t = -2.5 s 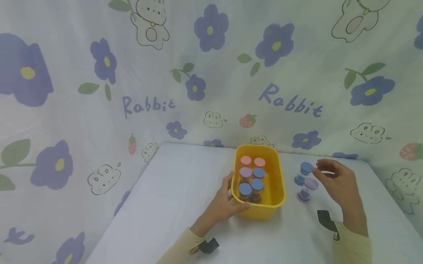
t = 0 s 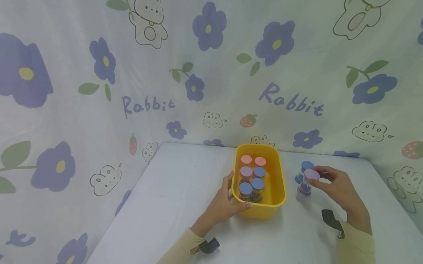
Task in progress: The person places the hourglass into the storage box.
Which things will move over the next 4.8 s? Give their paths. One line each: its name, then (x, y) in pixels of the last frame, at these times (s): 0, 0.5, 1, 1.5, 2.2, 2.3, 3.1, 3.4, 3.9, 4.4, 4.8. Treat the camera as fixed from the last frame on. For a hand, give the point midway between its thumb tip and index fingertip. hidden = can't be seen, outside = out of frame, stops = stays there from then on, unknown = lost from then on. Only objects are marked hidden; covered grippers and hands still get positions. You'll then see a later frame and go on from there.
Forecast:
purple hourglass: (308, 182) (307, 177) (308, 175) (301, 175) (274, 180) (270, 182) (257, 190) (257, 191) (256, 194) stops
right hand: (304, 175) (305, 170) (306, 165) (300, 166) (269, 174) (265, 175) (249, 187) (247, 190) (246, 195) (248, 199) (248, 199)

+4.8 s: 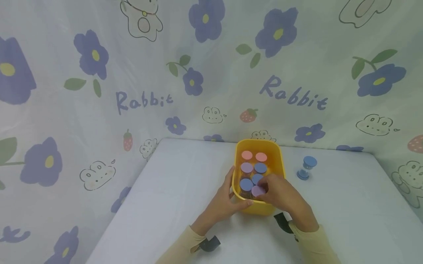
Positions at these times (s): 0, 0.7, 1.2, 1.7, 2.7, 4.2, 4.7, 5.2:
blue hourglass: (307, 168) (307, 168) (307, 168) (307, 168) (307, 168) (312, 168) (316, 166) (318, 169)
right hand: (248, 197) (252, 197) (273, 172) (309, 155) (313, 158) (307, 158) (309, 153) (308, 153)

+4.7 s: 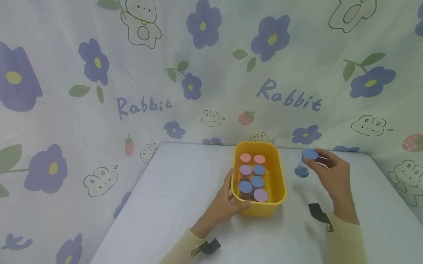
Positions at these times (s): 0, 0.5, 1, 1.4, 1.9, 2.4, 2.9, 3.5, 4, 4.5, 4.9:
blue hourglass: (305, 163) (303, 163) (294, 164) (281, 167) (273, 169) (271, 173) (269, 176) (266, 182) (265, 185) stops
right hand: (305, 153) (304, 153) (294, 154) (280, 156) (270, 161) (267, 167) (264, 173) (258, 183) (258, 187) stops

